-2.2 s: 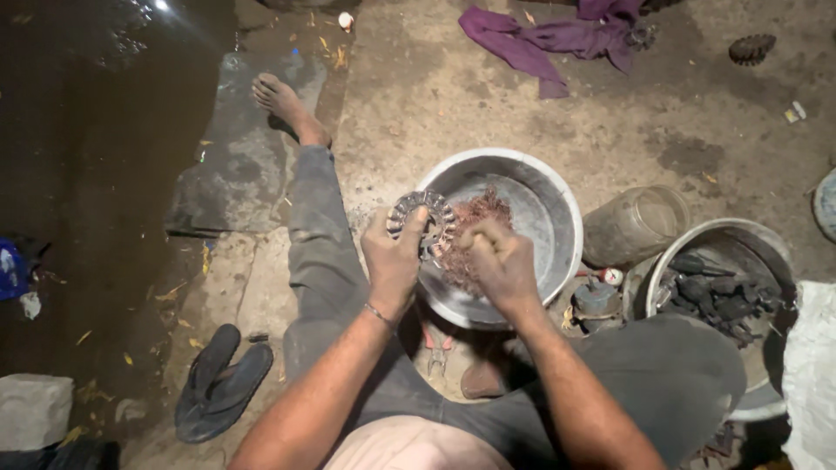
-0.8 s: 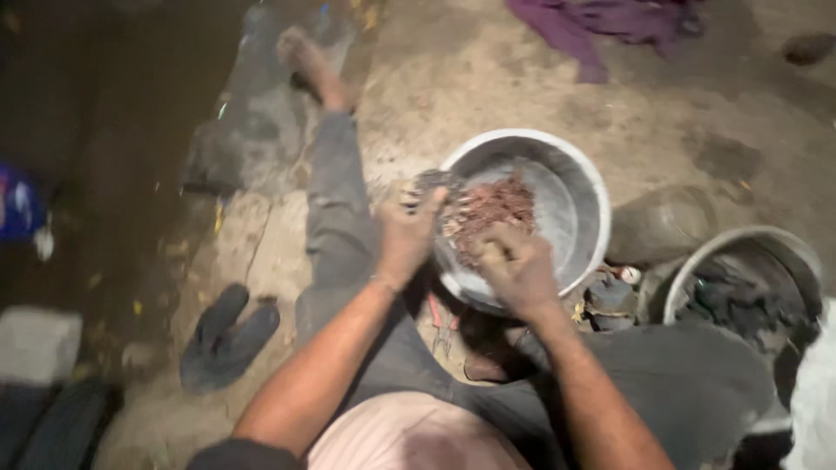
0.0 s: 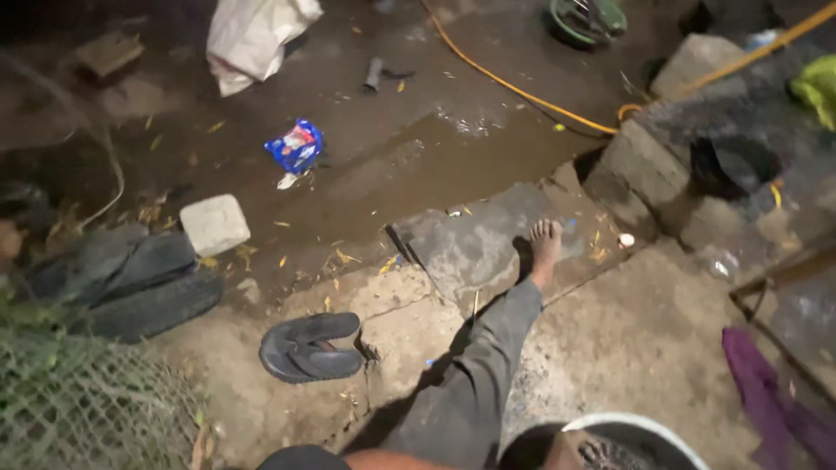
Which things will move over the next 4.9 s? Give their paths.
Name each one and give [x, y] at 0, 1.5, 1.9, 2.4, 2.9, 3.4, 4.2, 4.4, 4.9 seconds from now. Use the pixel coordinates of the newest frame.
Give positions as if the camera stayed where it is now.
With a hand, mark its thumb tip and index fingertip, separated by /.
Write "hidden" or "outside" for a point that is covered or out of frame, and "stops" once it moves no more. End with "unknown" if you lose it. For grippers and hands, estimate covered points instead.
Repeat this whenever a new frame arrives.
round metal motor stator: hidden outside outside outside [615, 439] outside [620, 452] [616, 465] outside
left hand: [580, 169]/[573, 146] [639, 468]/outside outside outside [628, 428]/[622, 429] outside/[620, 454] [636, 450]/[626, 439] [626, 457]/[625, 456] [639, 464]/[632, 458]
right hand: [618, 422]/[622, 418] outside outside outside outside outside outside outside outside

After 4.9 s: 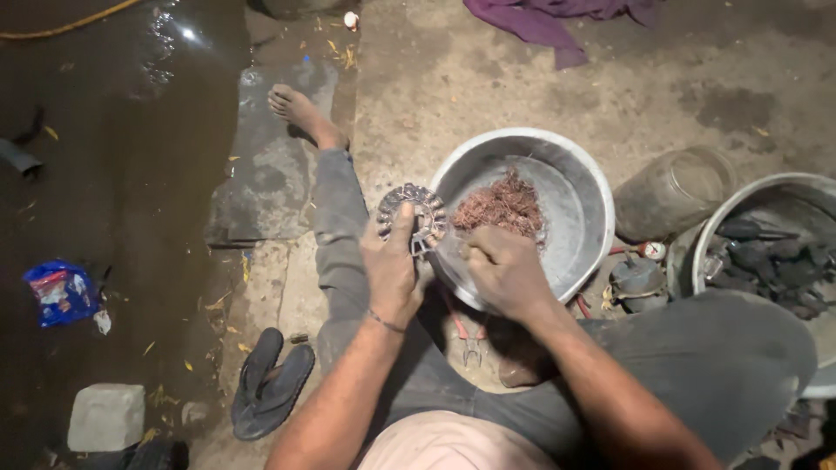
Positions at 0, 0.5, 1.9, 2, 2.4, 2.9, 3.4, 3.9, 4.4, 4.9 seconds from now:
round metal motor stator: [411, 219] [391, 213] [425, 227] [421, 218] [416, 220] [404, 221] [414, 226] [417, 225] [411, 227] [424, 230]
tangled copper wire: [499, 214] [489, 225] [490, 219] [496, 213] [494, 212] [484, 225] [486, 213] [485, 219] stops
left hand: [407, 206]/[408, 204] [388, 199]/[388, 195] [420, 215]/[420, 203] [417, 205]/[420, 203] [416, 208]/[414, 204] [403, 210]/[399, 201] [411, 215]/[411, 208] [413, 214]/[410, 206] [410, 214]/[411, 209] [424, 217]/[416, 212]
right hand: [476, 248]/[470, 240] [510, 231]/[501, 235] [489, 244]/[478, 245] [476, 252]/[475, 253] [473, 249]/[464, 247] [504, 243]/[492, 243] [465, 248]/[457, 230] [490, 244]/[483, 244] [491, 245]/[483, 241] [494, 236]/[485, 238]

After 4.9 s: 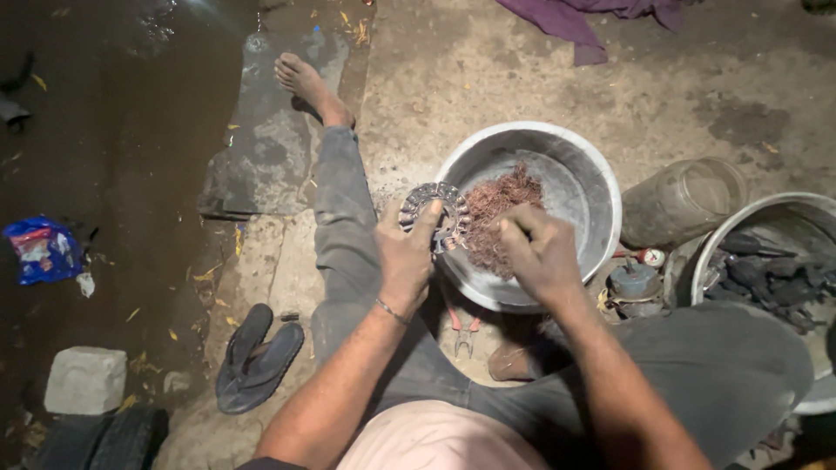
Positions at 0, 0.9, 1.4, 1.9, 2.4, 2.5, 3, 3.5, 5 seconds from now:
right hand: [506, 229]/[496, 230] [491, 238]/[481, 232] [484, 240]/[483, 246] [508, 247]/[500, 248] [480, 239]/[472, 222] [474, 237]/[472, 230] [484, 250]/[484, 253] [493, 246]/[487, 219] [488, 254]/[495, 259]

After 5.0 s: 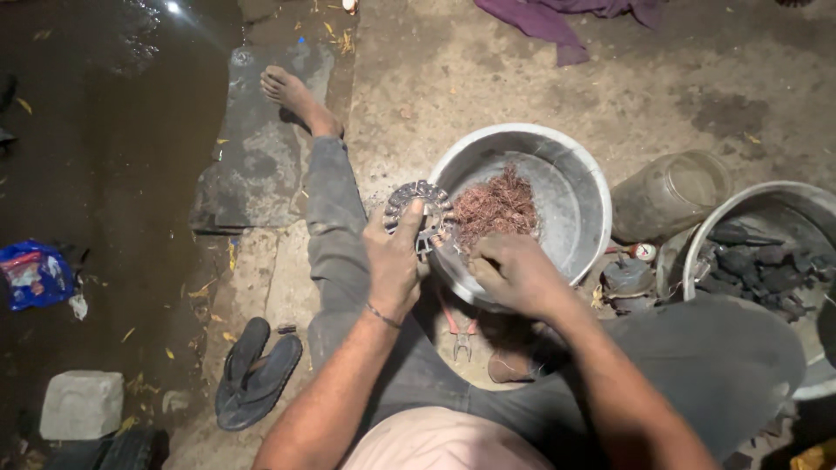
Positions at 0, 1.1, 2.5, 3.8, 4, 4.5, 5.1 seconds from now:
round metal motor stator: [421, 217] [416, 217] [428, 227] [426, 254] [425, 254] [431, 244] [444, 275]
left hand: [418, 207]/[418, 201] [415, 201]/[415, 197] [427, 214]/[428, 206] [436, 248]/[431, 234] [429, 245]/[428, 232] [437, 233]/[427, 228] [444, 267]/[447, 248]
right hand: [479, 257]/[486, 262] [492, 241]/[486, 249] [470, 243]/[461, 236] [524, 222]/[522, 205] [477, 251]/[469, 229] [505, 230]/[493, 225] [514, 219]/[507, 207]

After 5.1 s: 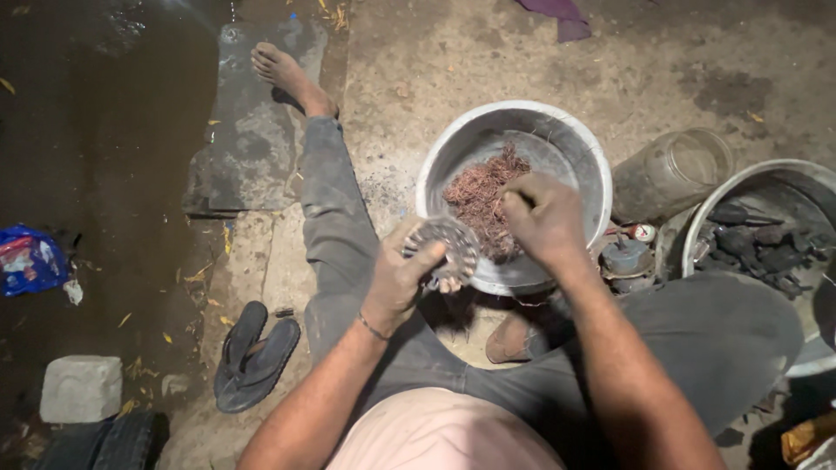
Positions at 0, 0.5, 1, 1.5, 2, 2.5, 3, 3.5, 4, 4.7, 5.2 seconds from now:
round metal motor stator: [440, 252] [422, 234] [435, 235] [438, 230] [432, 231] [404, 230] [462, 259] [426, 242] [416, 239] [439, 226] [446, 211]
tangled copper wire: [486, 200] [484, 192] [484, 197] [485, 195] [510, 182] [555, 218] [481, 190] [463, 204] [459, 208] stops
left hand: [440, 244]/[444, 225] [426, 223]/[426, 207] [441, 230]/[429, 216] [446, 229]/[432, 213] [433, 230]/[434, 218] [382, 199]/[413, 192] [445, 243]/[478, 219] [402, 192]/[422, 208] [401, 193]/[412, 207] [427, 207]/[410, 189] [309, 383]/[293, 387]
right hand: [512, 194]/[505, 183] [487, 224]/[485, 221] [493, 215]/[494, 216] [495, 214]/[499, 219] [495, 200]/[498, 195] [427, 182]/[426, 175] [486, 228]/[485, 224] [462, 235]/[475, 240] [467, 232]/[477, 239] [441, 252]/[443, 222] [454, 223]/[461, 206]

